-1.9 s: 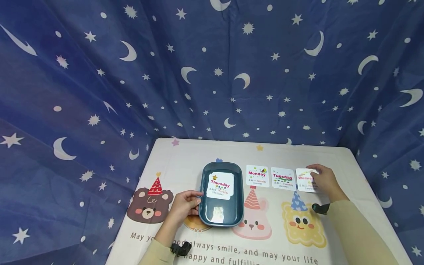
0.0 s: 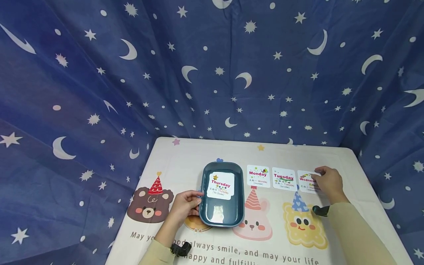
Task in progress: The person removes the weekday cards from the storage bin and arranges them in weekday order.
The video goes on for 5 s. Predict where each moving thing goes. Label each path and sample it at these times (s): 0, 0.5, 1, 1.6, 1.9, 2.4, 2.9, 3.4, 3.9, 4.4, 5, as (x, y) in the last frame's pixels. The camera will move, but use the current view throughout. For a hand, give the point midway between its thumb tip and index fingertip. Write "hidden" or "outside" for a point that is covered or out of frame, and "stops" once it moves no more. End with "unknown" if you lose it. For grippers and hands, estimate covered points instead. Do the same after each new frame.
right hand: (315, 173) (317, 172) (304, 166) (276, 163) (261, 164) (242, 168) (227, 171) (219, 173) (216, 176) (215, 180) (216, 183)

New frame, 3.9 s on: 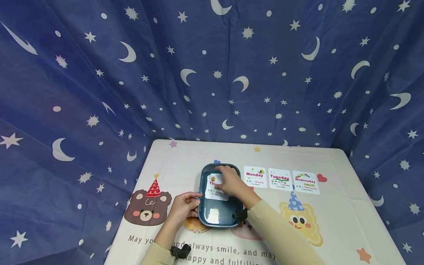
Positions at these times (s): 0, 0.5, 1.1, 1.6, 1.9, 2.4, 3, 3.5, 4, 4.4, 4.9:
Thursday card: (218, 187) (218, 187) (217, 187) (217, 186) (217, 186) (217, 186) (218, 184) (218, 184) (216, 182) (219, 179) (229, 180)
right hand: (214, 177) (213, 182) (214, 184) (213, 185) (213, 185) (212, 183) (214, 177) (214, 175) (214, 174) (218, 171) (229, 171)

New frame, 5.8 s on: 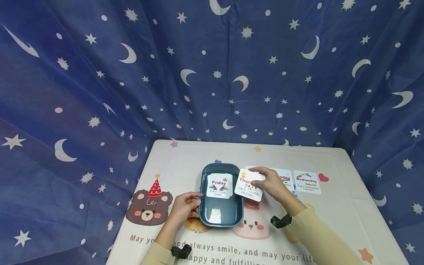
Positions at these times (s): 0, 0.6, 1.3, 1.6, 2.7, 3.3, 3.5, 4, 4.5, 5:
Thursday card: (250, 185) (259, 190) (259, 197) stops
right hand: (249, 177) (257, 182) (255, 190) (254, 192) (257, 194) (257, 191) (258, 188) (251, 178) (238, 176) (224, 179)

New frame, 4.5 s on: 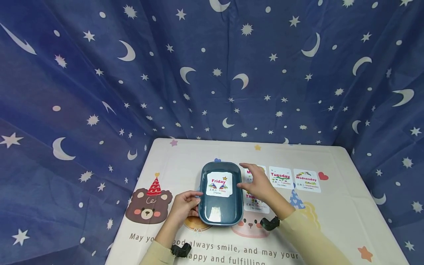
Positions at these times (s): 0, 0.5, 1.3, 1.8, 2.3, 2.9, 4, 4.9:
right hand: (238, 174) (223, 178) (212, 181) (213, 182) (213, 183) (213, 184) (214, 174) (224, 171)

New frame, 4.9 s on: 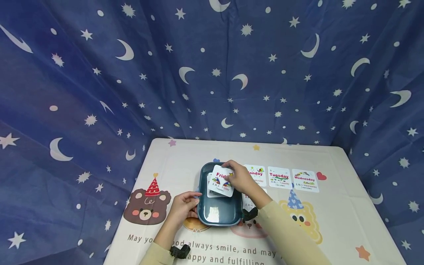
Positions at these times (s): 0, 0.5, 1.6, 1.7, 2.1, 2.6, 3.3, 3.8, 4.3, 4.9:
Friday card: (222, 181) (233, 182) (273, 196) (276, 197) (285, 200) stops
right hand: (223, 171) (234, 173) (271, 187) (274, 188) (281, 191) (281, 194) (282, 195) (282, 195) (280, 187) (265, 175)

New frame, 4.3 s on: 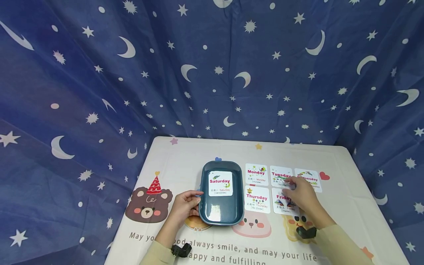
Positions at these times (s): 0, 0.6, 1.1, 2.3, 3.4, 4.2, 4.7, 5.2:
right hand: (283, 187) (267, 175) (246, 168) (213, 171) (215, 183) (216, 182) (216, 176) (216, 177)

